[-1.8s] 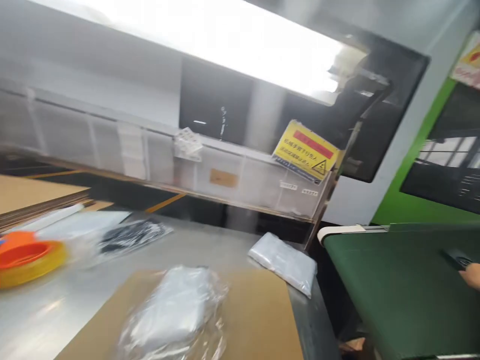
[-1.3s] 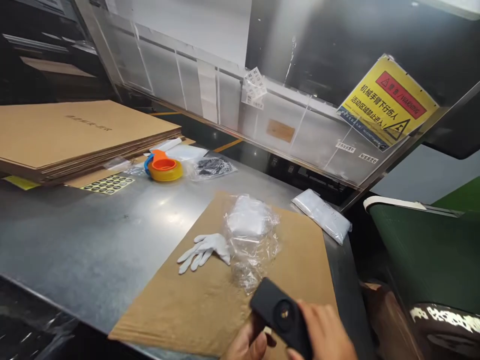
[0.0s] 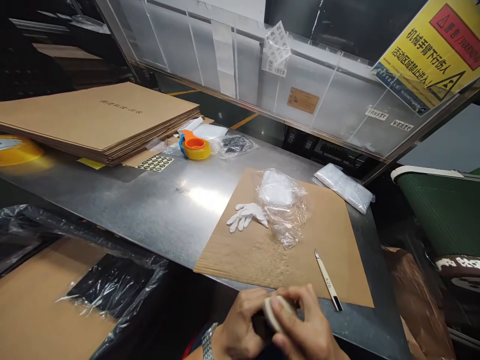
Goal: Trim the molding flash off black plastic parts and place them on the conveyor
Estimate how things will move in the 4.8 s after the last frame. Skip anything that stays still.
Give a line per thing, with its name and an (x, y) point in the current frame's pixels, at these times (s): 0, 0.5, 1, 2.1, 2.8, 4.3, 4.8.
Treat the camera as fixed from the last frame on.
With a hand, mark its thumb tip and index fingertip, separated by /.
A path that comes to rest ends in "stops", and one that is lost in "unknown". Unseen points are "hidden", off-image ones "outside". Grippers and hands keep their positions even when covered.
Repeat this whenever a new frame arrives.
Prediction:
black plastic housing: (263, 322) (269, 305) (255, 284) (263, 289) (266, 289) (253, 290) (247, 278)
beige wedge-shaped sponge: (273, 314) (286, 293) (284, 312) (263, 323) (298, 260) stops
cream-handled utility knife: (328, 280) (328, 280) (328, 280) (328, 280) (328, 280) (324, 273) (300, 315)
left hand: (277, 325)/(278, 326) (278, 323)/(285, 299) (251, 255)/(265, 249) (265, 259)/(275, 277) (276, 289)/(273, 263) (250, 259)/(268, 272) (239, 251)/(256, 248)
right hand: (280, 341)/(270, 300) (289, 313)/(282, 277) (293, 317)/(289, 291) (263, 339)/(256, 312) (297, 261)/(298, 250) (317, 266)/(321, 266) (296, 294)/(291, 301)

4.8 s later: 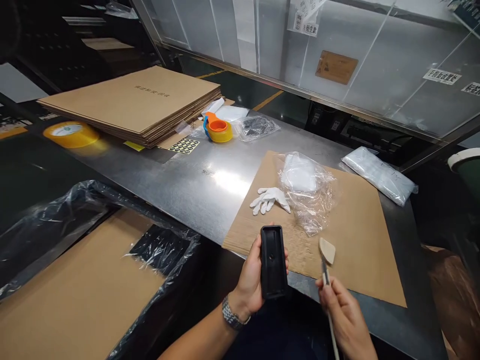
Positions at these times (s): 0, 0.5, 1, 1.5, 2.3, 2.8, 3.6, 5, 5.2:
black plastic housing: (273, 262) (269, 257) (266, 256) (261, 255) (242, 258) (243, 260) (262, 259) (264, 263) (264, 263)
cream-handled utility knife: (329, 308) (288, 323) (286, 322) (281, 323) (279, 315) (280, 317) (307, 306) stops
left hand: (264, 235)/(282, 234) (255, 232)/(264, 222) (251, 233)/(259, 221) (244, 237)/(250, 221) (217, 251)/(217, 226) (219, 257)/(219, 230) (249, 235)/(260, 224) (247, 242)/(254, 225) (248, 241)/(255, 226)
right hand: (324, 285)/(317, 291) (281, 315)/(280, 342) (278, 313)/(282, 344) (273, 312)/(276, 342) (286, 314)/(279, 294) (287, 315)/(278, 297) (303, 309)/(298, 284) stops

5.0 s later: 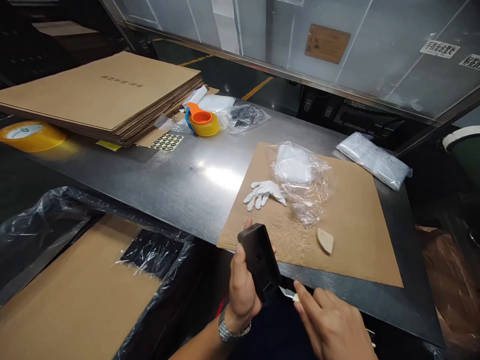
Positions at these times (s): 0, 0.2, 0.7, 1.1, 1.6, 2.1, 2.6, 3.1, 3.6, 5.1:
black plastic housing: (259, 262) (260, 262) (265, 263) (267, 262) (273, 259) (285, 278) (286, 290) (293, 306) (290, 298) (279, 269)
cream-handled utility knife: (309, 305) (310, 303) (311, 301) (308, 303) (359, 265) stops
left hand: (239, 243)/(247, 223) (240, 241)/(249, 223) (253, 233)/(262, 224) (254, 235)/(263, 223) (266, 235)/(282, 247) (284, 247)/(297, 265) (294, 259)/(307, 276) (290, 262)/(309, 300) (290, 261)/(300, 257) (281, 256)/(283, 249)
right hand: (301, 304)/(296, 282) (301, 302)/(296, 281) (304, 299)/(306, 307) (296, 296)/(300, 314) (350, 253)/(346, 253) (298, 296)/(287, 287) (280, 304)/(280, 295) (308, 255)/(301, 263) (306, 264)/(298, 257) (329, 267)/(326, 255)

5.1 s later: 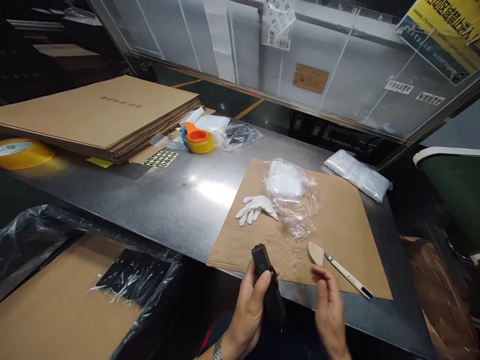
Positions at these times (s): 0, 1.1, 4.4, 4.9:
black plastic housing: (269, 284) (270, 310) hidden (270, 314)
cream-handled utility knife: (349, 276) (310, 306) (312, 303) (314, 305)
left hand: (270, 270)/(273, 264) (277, 294)/(273, 266) unknown
right hand: (318, 280)/(316, 269) (302, 310)/(294, 289) (300, 287)/(306, 312) (296, 291)/(301, 315)

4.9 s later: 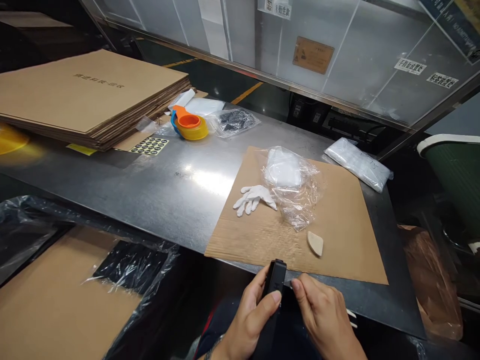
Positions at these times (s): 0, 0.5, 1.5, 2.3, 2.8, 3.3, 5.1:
cream-handled utility knife: (317, 297) (316, 298) (310, 289) (318, 293) (318, 291) (316, 286) (314, 266)
left hand: (282, 291)/(284, 262) (282, 289)/(287, 266) (275, 279)/(288, 295) (281, 287)/(281, 259) unknown
right hand: (297, 282)/(301, 305) (298, 281)/(300, 304) (303, 286)/(293, 284) (302, 293)/(294, 280) (299, 290)/(293, 277) (302, 285)/(295, 271) (300, 253)/(304, 269)

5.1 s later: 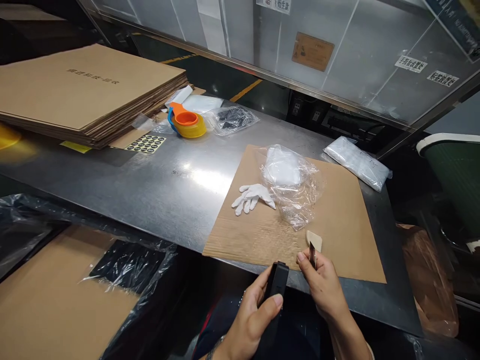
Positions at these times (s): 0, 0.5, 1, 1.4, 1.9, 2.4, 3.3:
black plastic housing: (273, 305) (274, 302) (270, 302) (268, 299) (280, 271) (296, 275) (296, 303)
cream-handled utility knife: (313, 266) (303, 293) (304, 297) (347, 259) (357, 263) stops
left hand: (284, 295)/(288, 264) (280, 293)/(282, 262) (275, 280)/(288, 292) (267, 265)/(288, 291) (275, 257)/(269, 244) (269, 274)/(269, 256) (276, 327)/(278, 299)
right hand: (299, 252)/(303, 268) (286, 280)/(291, 295) (286, 282)/(291, 298) (340, 250)/(338, 246) (291, 316)/(296, 264) (315, 281)/(308, 279) (319, 290)/(310, 296)

